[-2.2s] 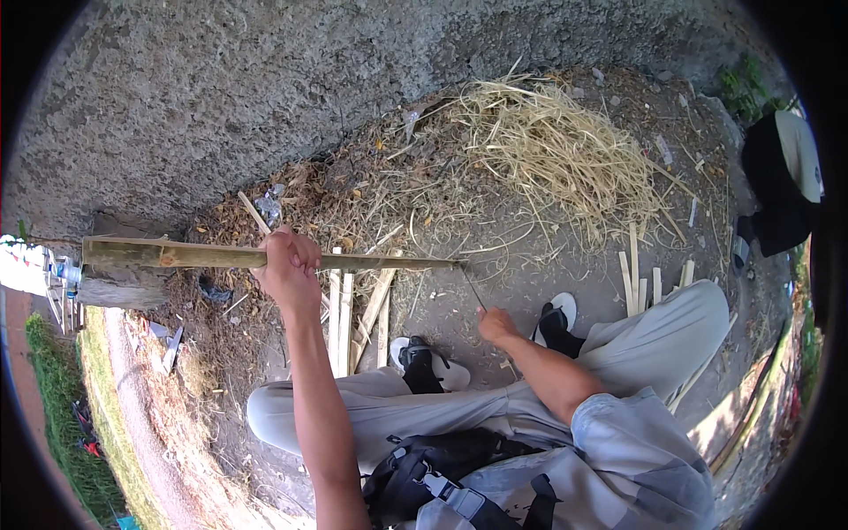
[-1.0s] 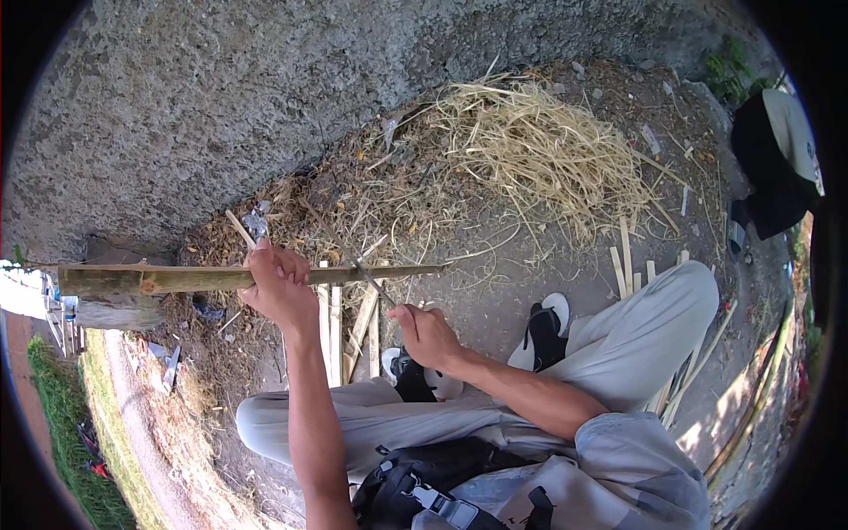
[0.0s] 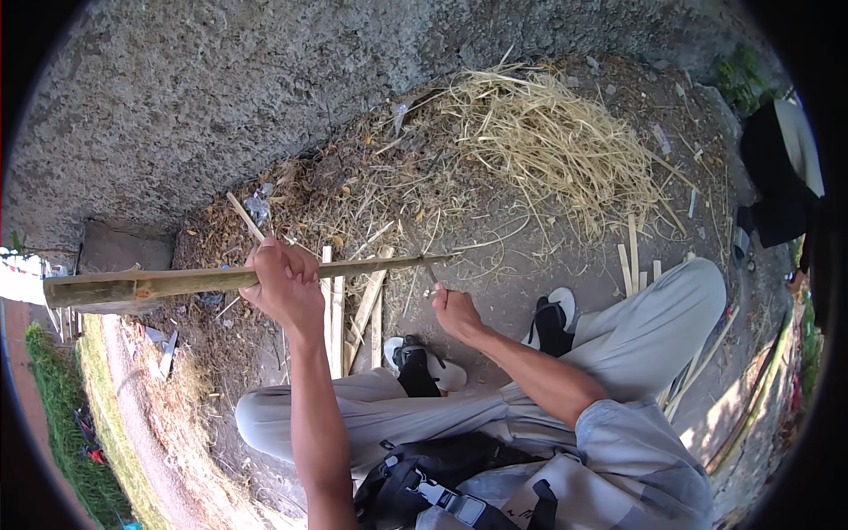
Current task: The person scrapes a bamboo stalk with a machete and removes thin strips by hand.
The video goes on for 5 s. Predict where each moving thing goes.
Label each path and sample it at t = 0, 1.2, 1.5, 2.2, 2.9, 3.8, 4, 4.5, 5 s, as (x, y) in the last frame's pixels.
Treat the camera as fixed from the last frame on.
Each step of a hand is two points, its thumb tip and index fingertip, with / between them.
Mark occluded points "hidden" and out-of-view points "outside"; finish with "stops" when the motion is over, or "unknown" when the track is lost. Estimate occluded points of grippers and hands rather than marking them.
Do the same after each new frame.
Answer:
long split bamboo slat: (249, 277) (233, 272) (231, 273) (230, 257) (242, 287) (250, 301) (246, 303) (247, 314) (247, 305)
machete with wooden handle: (425, 264) (404, 267) (461, 287) (451, 281) (427, 296) (337, 280) (352, 286) (332, 278) (377, 286)
left hand: (266, 237)/(282, 267) (247, 236)/(261, 266) (248, 234)/(262, 262) (256, 224)/(265, 253) (267, 274)/(264, 267) (290, 278)/(289, 285) (282, 281)/(282, 294) (288, 283)/(293, 299) (280, 278)/(286, 295)
right hand: (434, 281)/(433, 292) (412, 300)/(420, 303) (459, 311)/(467, 314) (454, 309)/(465, 311) (440, 327)/(446, 312) (393, 337)/(390, 340) (392, 333)/(393, 336) (389, 327)/(393, 336) (401, 316)/(404, 324)

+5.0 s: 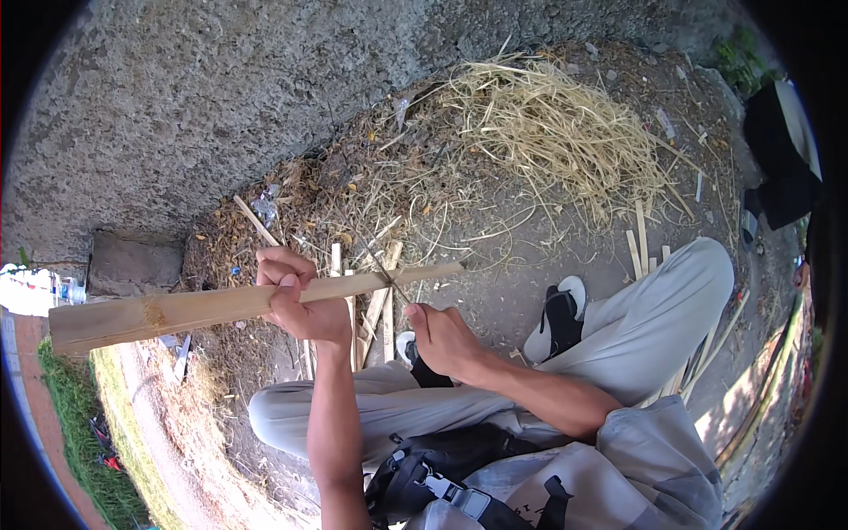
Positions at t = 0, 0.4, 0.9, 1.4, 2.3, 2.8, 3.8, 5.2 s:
machete with wooden handle: (388, 278) (350, 270) (387, 275) (402, 263) (355, 272) (394, 273) (430, 279) (395, 277)
left hand: (289, 273)/(296, 289) (285, 273)/(291, 282) (290, 265)/(296, 277) (315, 271)/(313, 279) (305, 283)/(300, 287) (292, 268)/(290, 273) (330, 276)/(328, 284) (316, 258)/(321, 273)
right hand: (412, 307)/(416, 315) (404, 309)/(405, 315) (411, 296)/(412, 306) (424, 293)/(424, 302) (408, 314)/(412, 321) (414, 299)/(421, 313) (431, 298)/(439, 307) (427, 311)/(432, 314)

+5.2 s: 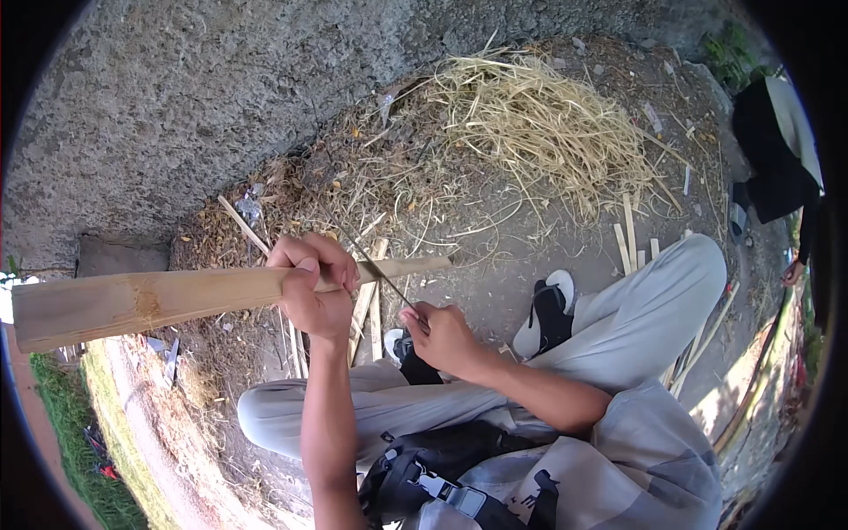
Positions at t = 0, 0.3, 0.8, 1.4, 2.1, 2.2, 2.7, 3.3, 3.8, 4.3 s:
long split bamboo slat: (246, 288) (247, 285) (251, 288) (255, 287) (255, 285) (251, 280) (250, 266) (251, 281) (250, 279) (244, 270)
machete with wooden handle: (382, 276) (385, 262) (390, 272) (433, 264) (432, 273) (433, 267) (422, 267) (433, 270) (452, 273) (421, 275)
left hand: (301, 256)/(306, 271) (294, 257)/(297, 275) (321, 278)/(314, 283) (308, 282)/(299, 281) (289, 256)/(291, 273) (278, 251)/(281, 268) (295, 241)/(297, 258) (298, 244)/(303, 265) (283, 249)/(287, 268) (265, 258)/(260, 267)
right hand: (414, 309)/(420, 312) (411, 304)/(415, 307) (412, 300)/(417, 300) (436, 297)/(442, 301) (431, 301)/(438, 303) (443, 298)/(451, 302) (430, 300)/(436, 303) (432, 295)/(441, 303) (445, 305)/(453, 305) (433, 297)/(438, 299)

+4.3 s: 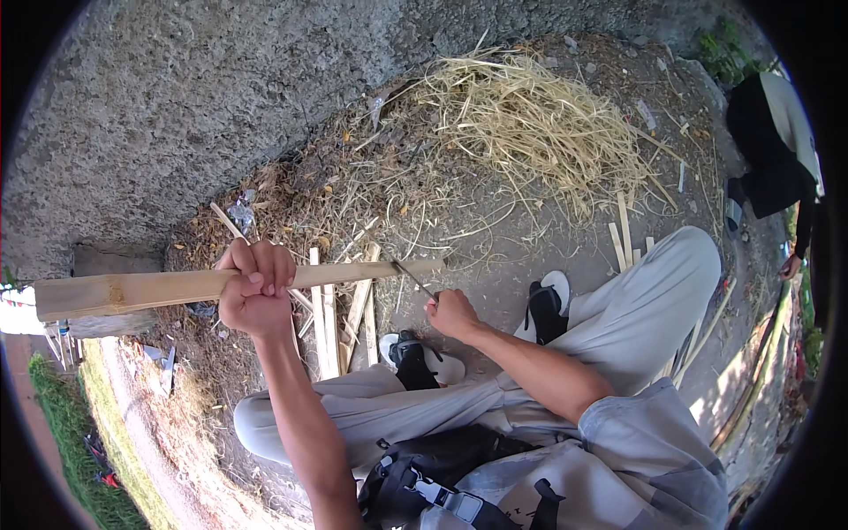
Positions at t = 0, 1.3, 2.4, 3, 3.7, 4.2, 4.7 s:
long split bamboo slat: (232, 284) (238, 293) (225, 282) (228, 268) (217, 277) (204, 274) (218, 294)
machete with wooden handle: (413, 280) (420, 262) (423, 278) (431, 272) (393, 255) (384, 251) (385, 259)
left hand: (253, 271)/(248, 280) (276, 284)/(269, 288) (246, 268)/(242, 278) (302, 261)/(290, 268) (232, 235)/(264, 238) (199, 256)/(255, 239) (194, 276)/(241, 293)
right hand: (426, 302)/(431, 304) (432, 304)/(436, 307) (434, 306)/(441, 307) (434, 301)/(441, 305) (405, 290)/(418, 294) (409, 277)/(414, 297) (417, 282)/(413, 297)

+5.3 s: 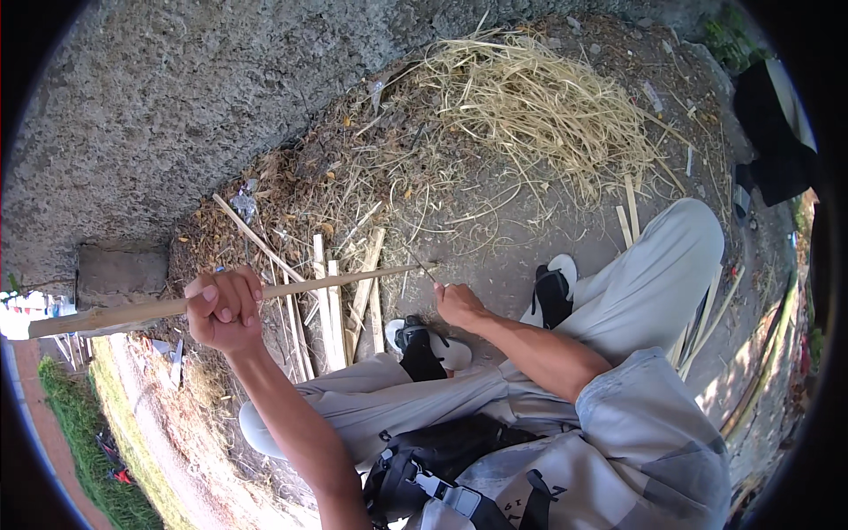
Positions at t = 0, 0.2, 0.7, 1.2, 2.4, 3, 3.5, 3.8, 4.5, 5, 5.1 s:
long split bamboo slat: (232, 298) (233, 301) (230, 289) (228, 291) (226, 298) (223, 296) (226, 315) (221, 298) (217, 296) (210, 296) (209, 296)
machete with wooden handle: (421, 266) (384, 281) (384, 264) (386, 279) (423, 277) (432, 282) (433, 266) (437, 266) (442, 264) (438, 264) (448, 272)
left hand: (205, 284)/(217, 313) (218, 283)/(223, 310) (216, 261)/(222, 288) (211, 260)/(218, 286) (203, 273)/(213, 301) (206, 270)/(213, 295) (233, 298)/(236, 312) (231, 272)/(235, 291) (223, 266)/(226, 291) (229, 265)/(233, 289) (232, 265)/(235, 289)
right hand: (432, 281)/(442, 300) (408, 289)/(418, 306) (411, 292)/(416, 304) (412, 289)/(422, 303) (439, 291)/(448, 300) (453, 295)/(462, 301) (449, 286)/(461, 294) (450, 284)/(460, 293) (455, 285)/(465, 293) (448, 281)/(457, 284) (462, 294)/(473, 297)

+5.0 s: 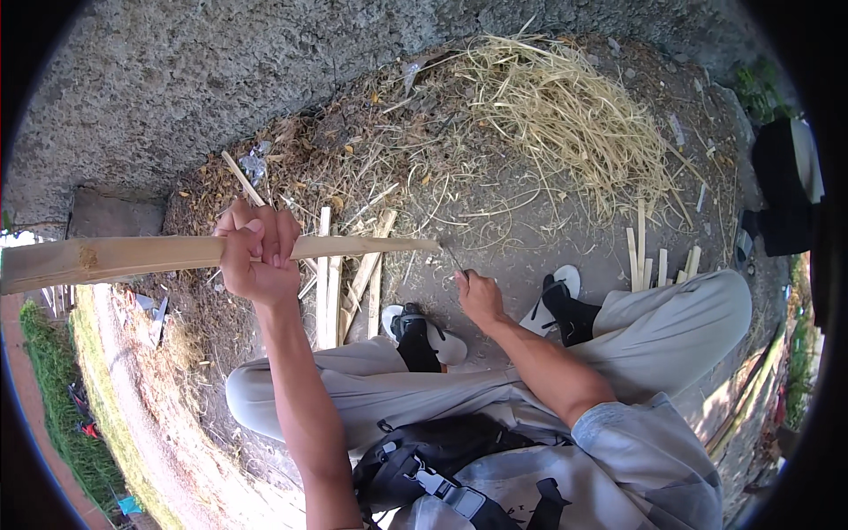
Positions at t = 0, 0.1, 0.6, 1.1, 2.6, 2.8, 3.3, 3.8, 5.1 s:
long split bamboo slat: (220, 250) (219, 251) (210, 254) (218, 248) (188, 289) (181, 267) (634, 49) (711, 129) (623, 135)
machete with wooden handle: (448, 256) (455, 266) (455, 265) (445, 257) (380, 187) (347, 224) (676, 63) (756, 153) (695, 153)
left hand: (249, 220)/(247, 247) (251, 220)/(249, 247) (260, 221)/(254, 251) (226, 206)/(239, 241) (165, 302)/(174, 309) (155, 298)/(168, 300) (464, 240)/(416, 146) (470, 242)/(445, 182) (351, 189)/(333, 177)
right hand: (456, 274)/(463, 279) (466, 290)/(476, 294) (464, 286)/(474, 298) (461, 278)/(471, 295) (392, 276)/(420, 260) (386, 287)/(423, 280) (589, 101)/(591, 142) (708, 117)/(704, 142) (648, 117)/(650, 141)

